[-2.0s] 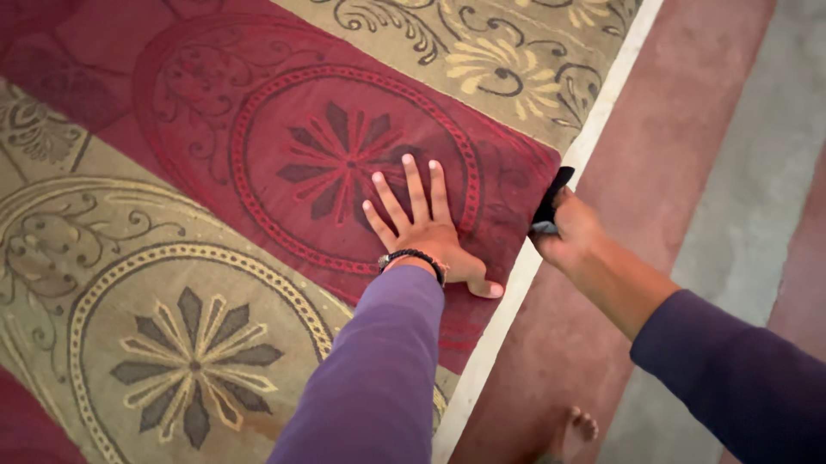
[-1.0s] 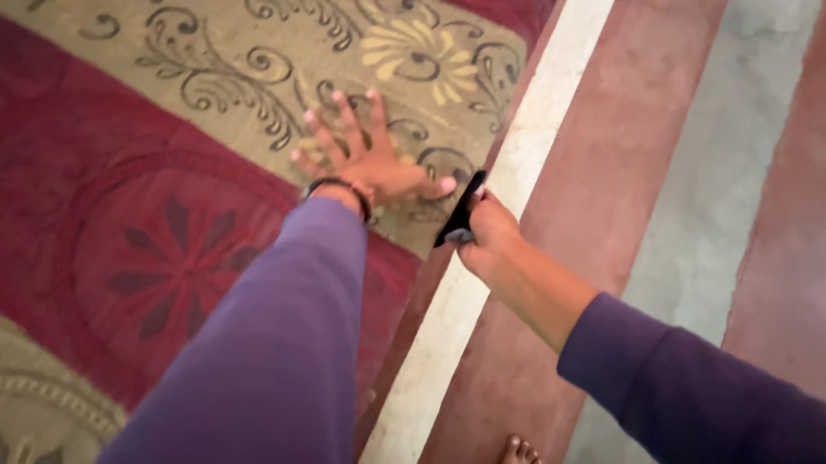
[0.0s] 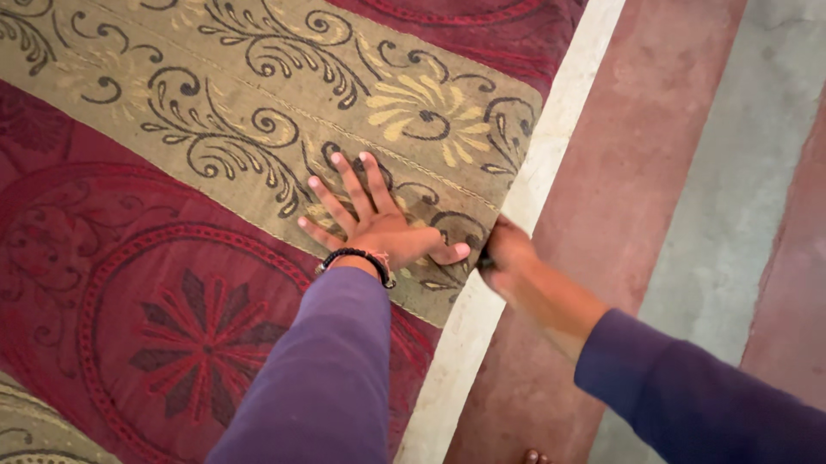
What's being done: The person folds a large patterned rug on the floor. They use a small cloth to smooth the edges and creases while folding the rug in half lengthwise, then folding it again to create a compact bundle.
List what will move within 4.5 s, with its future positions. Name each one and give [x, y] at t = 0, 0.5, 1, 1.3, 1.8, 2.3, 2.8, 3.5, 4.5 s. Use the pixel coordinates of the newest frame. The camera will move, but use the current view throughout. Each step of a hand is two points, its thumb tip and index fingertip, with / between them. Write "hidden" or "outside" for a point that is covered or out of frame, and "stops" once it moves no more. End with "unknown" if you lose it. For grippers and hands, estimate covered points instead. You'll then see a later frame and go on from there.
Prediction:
small black cloth: [487, 253] [494, 236] [492, 239] [484, 259] [495, 237] [484, 261] [494, 245] [502, 222] [560, 91]
left hand: [467, 255]/[358, 154] [466, 257]/[359, 156] [466, 257]/[357, 156] [466, 252]/[355, 153] [467, 255]/[355, 153] [466, 254]/[354, 154] [467, 254]/[352, 153] [468, 256]/[354, 154] outside
right hand: [479, 219]/[466, 202] [491, 187]/[472, 184] [486, 185]/[466, 189] [474, 216]/[456, 215] [485, 192]/[469, 194] [476, 216]/[456, 216] [487, 199]/[466, 198] [487, 178]/[469, 181] [551, 48]/[537, 48]

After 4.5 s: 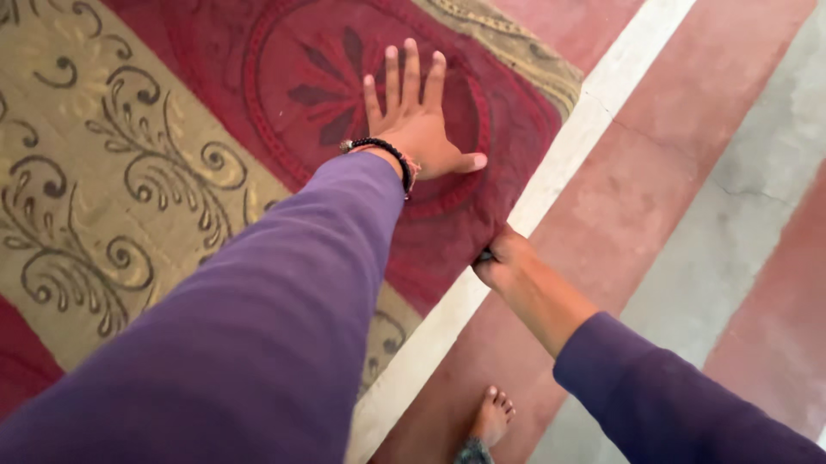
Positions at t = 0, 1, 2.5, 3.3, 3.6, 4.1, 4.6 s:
small black cloth: [484, 255] [558, 155] outside outside outside outside outside
left hand: [481, 170]/[428, 50] [486, 143]/[400, 21] [487, 140]/[399, 20] [485, 142]/[398, 21] [486, 143]/[398, 22] [488, 142]/[400, 21] [471, 54]/[381, 31]
right hand: [485, 212]/[474, 204] [553, 115]/[545, 101] [483, 11]/outside outside outside outside outside

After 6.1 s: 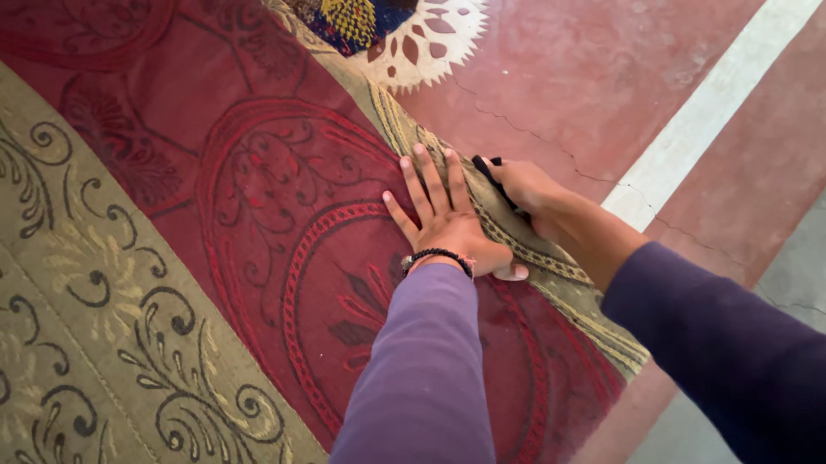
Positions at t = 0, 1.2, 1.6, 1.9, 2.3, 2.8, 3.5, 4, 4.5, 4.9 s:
small black cloth: [498, 186] [497, 188] [540, 211] [553, 224] [514, 187] [515, 186] [540, 210] [507, 182] [440, 125] [390, 83]
left hand: [523, 276]/[442, 147] [522, 273]/[441, 150] [537, 270]/[439, 149] [537, 270]/[439, 149] [535, 270]/[436, 151] [537, 269]/[441, 149] [534, 273]/[439, 149] [512, 217]/[410, 133] [342, 65]/[261, 38] [293, 36]/[220, 24]
right hand: [483, 162]/[472, 182] [478, 162]/[472, 181] [516, 184]/[514, 210] [521, 199]/[524, 225] [495, 153]/[494, 182] [502, 153]/[490, 177] [513, 181]/[511, 208] [480, 145]/[476, 169] [424, 96]/[421, 120] [372, 58]/[361, 81]

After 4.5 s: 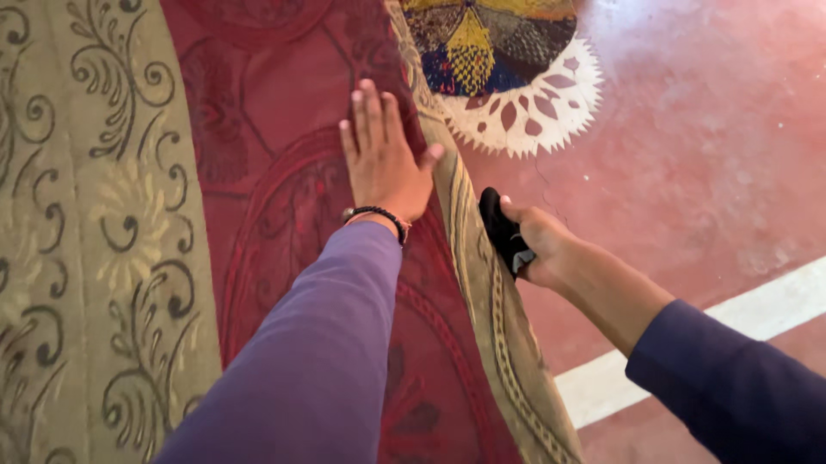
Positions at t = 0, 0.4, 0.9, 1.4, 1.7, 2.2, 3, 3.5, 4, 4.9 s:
small black cloth: [503, 233] [476, 168] [449, 126] [454, 135] [457, 151] [453, 148] [407, 43] [403, 41] [413, 78] [415, 79]
left hand: [441, 145]/[381, 90] [410, 102]/[352, 63] [406, 99]/[344, 60] [436, 106]/[351, 60] [434, 117]/[356, 60] [407, 54]/[342, 20] outside stops
right hand: [502, 201]/[488, 219] [471, 139]/[450, 153] [442, 112]/[428, 116] [444, 120]/[431, 124] [448, 126]/[435, 131] [440, 120]/[425, 122] [397, 28]/[383, 13] [390, 28]/[381, 19] [398, 65]/[387, 54] [394, 58]/[381, 55]

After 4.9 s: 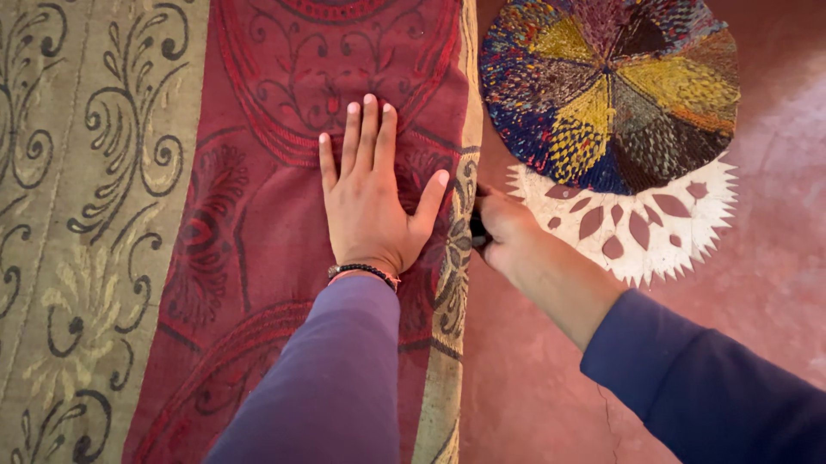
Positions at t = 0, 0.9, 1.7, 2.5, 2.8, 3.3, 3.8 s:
small black cloth: [478, 223] [485, 210] [482, 229] [487, 220] [485, 225] [492, 154] [496, 60]
left hand: [441, 174]/[384, 103] [440, 174]/[384, 104] [438, 173]/[384, 105] [436, 170]/[381, 100] [434, 166]/[377, 97] [437, 53]/outside outside
right hand: [463, 191]/[450, 177] [466, 169]/[453, 168] [466, 186]/[452, 189] [472, 178]/[457, 173] [466, 182]/[455, 173] [467, 111]/[457, 90] [480, 32]/[472, 20]

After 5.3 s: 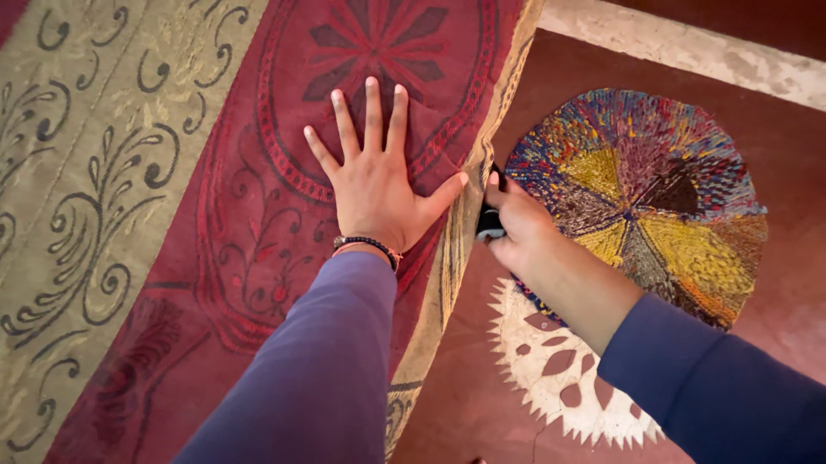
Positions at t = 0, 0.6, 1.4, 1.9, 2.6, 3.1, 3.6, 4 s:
small black cloth: [490, 210] [491, 218] [497, 195] [500, 199] [505, 181] [505, 184] [509, 177] [516, 145]
left hand: [464, 180]/[397, 86] [463, 180]/[395, 85] [463, 178]/[394, 83] [462, 180]/[394, 81] [466, 166]/[395, 81] [463, 164]/[395, 81] [461, 125]/[408, 35] outside
right hand: [487, 184]/[483, 169] [488, 186]/[482, 176] [495, 172]/[494, 152] [497, 171]/[495, 165] [504, 147]/[499, 142] [503, 150]/[497, 146] [499, 142]/[493, 135] [507, 111]/[503, 92]

